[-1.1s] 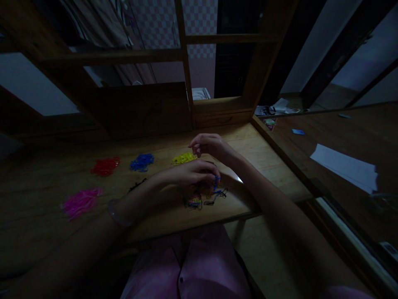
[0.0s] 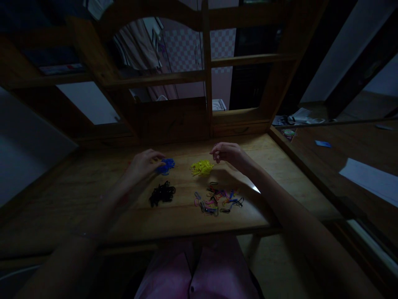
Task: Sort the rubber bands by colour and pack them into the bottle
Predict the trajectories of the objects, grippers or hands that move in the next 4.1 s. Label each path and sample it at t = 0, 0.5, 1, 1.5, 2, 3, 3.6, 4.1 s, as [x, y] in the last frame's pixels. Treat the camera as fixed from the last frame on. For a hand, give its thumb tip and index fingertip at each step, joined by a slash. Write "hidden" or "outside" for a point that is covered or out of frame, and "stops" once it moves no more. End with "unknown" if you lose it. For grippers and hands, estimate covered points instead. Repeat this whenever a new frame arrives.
blue rubber band: hidden hidden hidden hidden hidden hidden [232, 194] [202, 177]
left hand: [166, 163]/[166, 159] [211, 191]/[217, 193] [213, 188]/[213, 191] [210, 189]/[214, 188] [233, 198]/[235, 195] [236, 196]/[235, 198] [230, 195]/[232, 192] [203, 181]/[199, 179]
right hand: [218, 148]/[214, 153] [218, 149]/[213, 153] [218, 149]/[213, 153] [217, 149]/[212, 154] [218, 150]/[213, 154] [219, 149]/[213, 153] [218, 149]/[213, 153] [208, 174]/[203, 173]

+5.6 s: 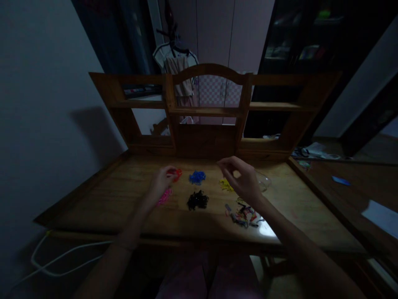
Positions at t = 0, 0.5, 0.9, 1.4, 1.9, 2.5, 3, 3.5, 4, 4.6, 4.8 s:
left hand: [179, 176]/[179, 172] [201, 167]/[203, 168] [219, 189]/[223, 189] [214, 191]/[219, 189] [214, 192]/[218, 189] [208, 175]/[209, 175] [207, 175]/[208, 174] [209, 178]/[210, 177] stops

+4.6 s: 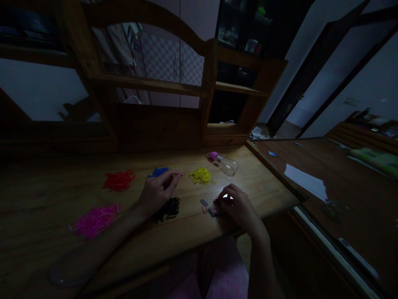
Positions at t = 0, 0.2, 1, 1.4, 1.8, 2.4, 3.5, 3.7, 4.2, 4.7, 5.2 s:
red rubber band: hidden hidden hidden hidden [204, 195] [201, 199] [168, 167] [171, 165] [169, 164] [184, 173] [175, 166]
black rubber band: hidden hidden hidden hidden [203, 196] [203, 201] [160, 202] hidden hidden hidden hidden
left hand: [180, 179]/[180, 176] [180, 179]/[180, 177] [180, 179]/[181, 178] [180, 180]/[181, 178] [195, 200]/[200, 184] [196, 204]/[200, 198] [166, 164]/[169, 169] [168, 165]/[172, 169] [165, 165]/[173, 165] [181, 175]/[187, 172] [173, 169]/[181, 165]
right hand: [224, 201]/[220, 200] [225, 201]/[222, 200] [229, 196]/[226, 196] [229, 198]/[228, 198] [211, 198]/[210, 198] [207, 200]/[205, 200] [167, 204]/[162, 202] [194, 197]/[187, 192] [202, 205]/[194, 202] [190, 186]/[190, 178] [175, 166]/[173, 168]

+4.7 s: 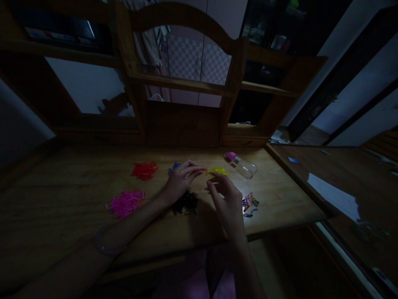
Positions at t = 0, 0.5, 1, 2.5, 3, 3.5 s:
red rubber band: [205, 170] [198, 162] [167, 145] hidden hidden hidden
left hand: [202, 172]/[207, 169] [195, 165]/[202, 162] unknown
right hand: [210, 183]/[210, 176] [198, 163]/[196, 164] [170, 145]/[170, 145] [228, 180]/[222, 178] [235, 209]/[228, 207] [237, 204]/[234, 202]

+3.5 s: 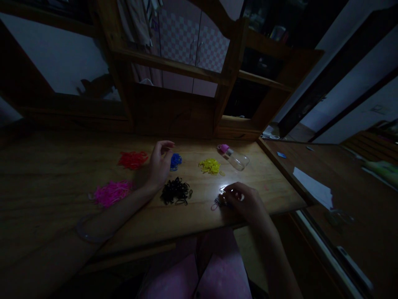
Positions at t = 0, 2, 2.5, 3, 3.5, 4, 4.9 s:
pink rubber band: hidden [195, 173] [108, 182] hidden hidden hidden hidden
right hand: [228, 194]/[225, 193] [197, 171]/[194, 169] [121, 166]/[113, 170] [192, 168]/[185, 168] [228, 199]/[223, 198] [227, 197]/[223, 198] [218, 205]/[214, 206]

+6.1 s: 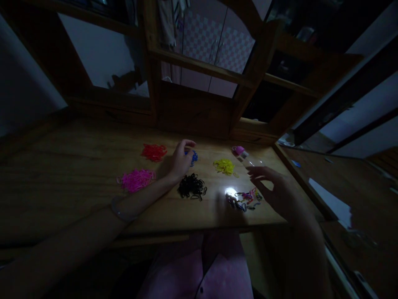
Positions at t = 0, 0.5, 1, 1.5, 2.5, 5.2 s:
right hand: [254, 180]/[247, 171] [256, 199]/[249, 199] [254, 194]/[256, 196] [256, 193]/[259, 194] [256, 202]/[254, 203] [207, 160]/[202, 157]

